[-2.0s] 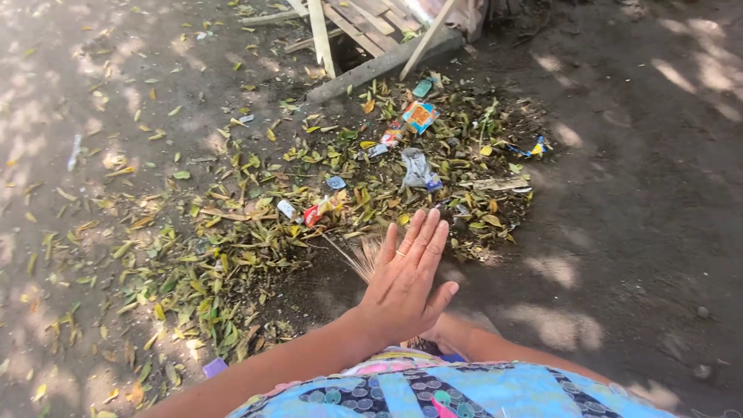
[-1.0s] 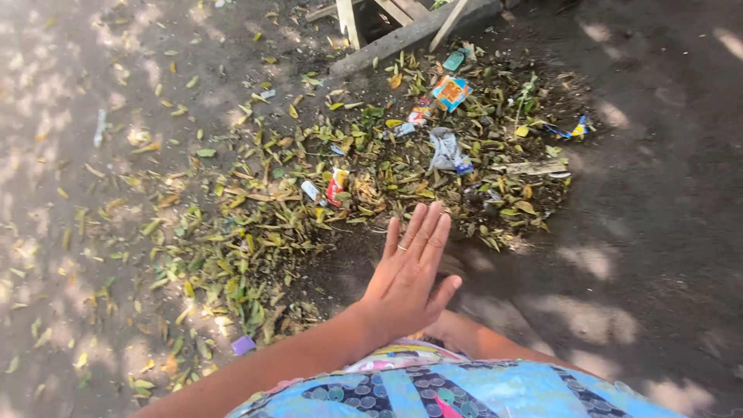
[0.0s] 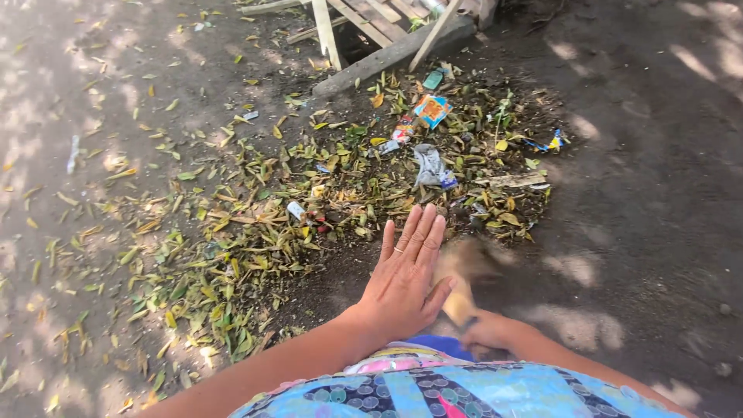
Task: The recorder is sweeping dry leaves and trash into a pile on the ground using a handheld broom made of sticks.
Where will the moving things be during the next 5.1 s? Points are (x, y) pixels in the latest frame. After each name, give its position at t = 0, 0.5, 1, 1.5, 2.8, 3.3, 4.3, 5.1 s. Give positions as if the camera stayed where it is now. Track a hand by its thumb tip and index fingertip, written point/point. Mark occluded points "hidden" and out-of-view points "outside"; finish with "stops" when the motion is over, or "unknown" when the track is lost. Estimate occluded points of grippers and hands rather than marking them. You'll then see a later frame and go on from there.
stick broom: (460, 284) (388, 188) (587, 287) (488, 201) (522, 117) outside (687, 155) (497, 119)
crumpled grey plastic wrapper: (431, 167) (431, 167) (431, 167) (431, 167) (507, 100) (585, 73) (585, 73) (520, 65)
pile of dry leaves: (302, 203) (318, 202) (394, 178) (480, 163) (491, 113) (562, 98) (562, 98) (513, 64)
left hand: (451, 282)/(438, 216) (509, 287)/(507, 218) (573, 245)/(563, 179) (703, 209)/(693, 142) (734, 155)/(741, 86) outside outside (633, 109)/(609, 62)
right hand: (464, 346)/(468, 346) (462, 311)/(471, 284) (589, 333)/(589, 336) (605, 283)/(575, 255) (596, 227)/(586, 189) (736, 287)/(724, 288) (693, 210)/(686, 206) (541, 169)/(522, 143)

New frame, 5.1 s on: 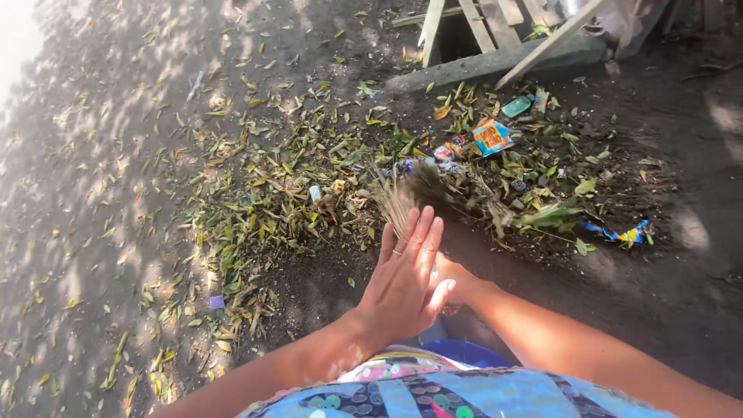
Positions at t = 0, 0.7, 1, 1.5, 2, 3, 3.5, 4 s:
stick broom: (401, 209) (589, 249) (493, 265) (389, 164) (533, 259) (414, 174) (341, 206) (501, 125)
crumpled grey plastic wrapper: (404, 170) (346, 123) (346, 123) (346, 123) (346, 123) (346, 123) (346, 123) hidden
pile of dry leaves: (331, 180) (301, 149) (301, 149) (304, 145) (293, 144) (276, 141) (250, 138) (323, 163)
left hand: (450, 286)/(435, 220) (480, 258)/(464, 190) (449, 255)/(431, 193) (459, 258)/(446, 194) (466, 239)/(447, 174) (442, 233)/(420, 174) (429, 230)/(407, 171) (524, 211)/(518, 133)
right hand: (411, 284)/(426, 244) (545, 307)/(553, 312) (493, 314)/(499, 317) (419, 236)/(417, 229) (490, 291)/(493, 294) (433, 277)/(433, 255) (392, 231)/(360, 226) (523, 210)/(503, 206)

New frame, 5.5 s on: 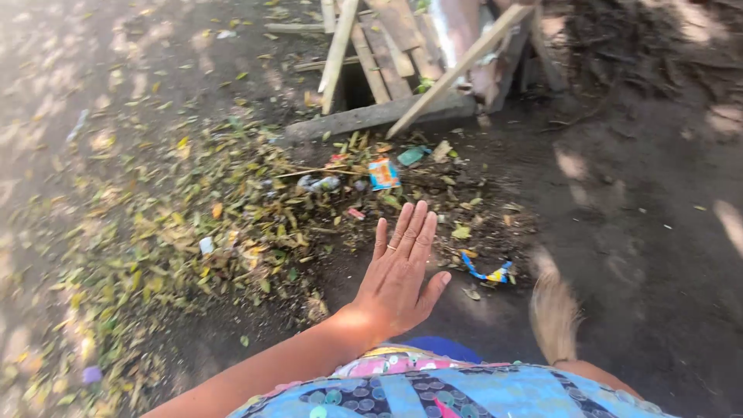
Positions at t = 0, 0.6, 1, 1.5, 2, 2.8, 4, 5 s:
stick broom: (555, 323) (362, 232) (513, 275) (329, 235) (491, 217) (366, 172) (421, 201) (515, 226)
orange and blue snack packet: (383, 174) (383, 174) (383, 174) (383, 174) (383, 174) (418, 138) (356, 152) (356, 152)
blue and yellow wrapper: (492, 273) (380, 197) (344, 184) stops
pile of dry leaves: (215, 221) (216, 220) (203, 215) (193, 207) (196, 190) (303, 177) (274, 153) (275, 128)
left hand: (445, 276)/(428, 212) (423, 276)/(407, 215) (457, 290)/(446, 224) (408, 272)/(392, 211) (439, 254)/(428, 190) (544, 194)/(531, 136) (457, 173)/(432, 122) (453, 167)/(428, 118)
right hand: (547, 395)/(547, 389) (432, 338)/(438, 312) (523, 375)/(534, 369) (388, 299)/(392, 289) (506, 317)/(519, 295) (482, 243)/(464, 219) (438, 244)/(438, 239) (528, 272)/(531, 271)

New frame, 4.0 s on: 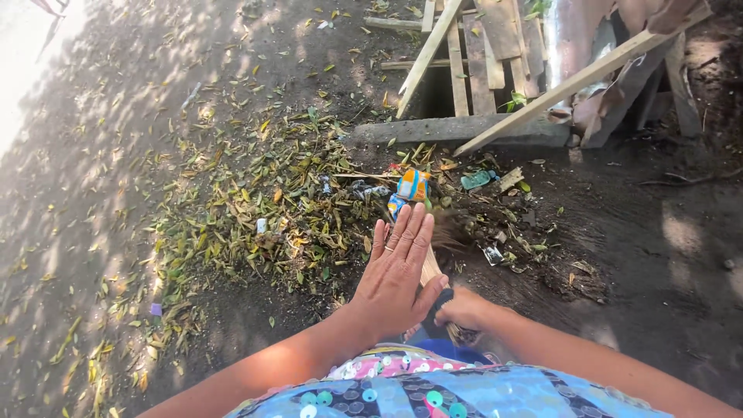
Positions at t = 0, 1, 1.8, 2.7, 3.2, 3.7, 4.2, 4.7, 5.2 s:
stick broom: (434, 265) (554, 313) (325, 161) (311, 199) (529, 278) (343, 200) (716, 238) (541, 185) (503, 150)
orange and blue snack packet: (413, 185) (413, 185) (413, 185) (413, 185) (413, 185) (413, 185) (413, 185) (413, 185) (457, 116)
pile of dry leaves: (267, 203) (251, 194) (246, 182) (221, 181) (217, 173) (261, 177) (318, 144) stops
left hand: (443, 281)/(425, 215) (441, 272)/(424, 208) (438, 247)/(420, 185) (424, 240)/(404, 179) (430, 238)/(414, 178) (476, 226)/(459, 163) (628, 145)/(605, 80) (598, 152)/(565, 97) (589, 136)/(560, 79)
right hand: (438, 321)/(443, 312) (552, 375)/(559, 375) (415, 274)/(416, 236) (390, 244)/(382, 255) (494, 284)/(494, 295) (423, 230)/(401, 245) (664, 234)/(660, 251) (552, 206)/(556, 219) (608, 214)/(593, 198)

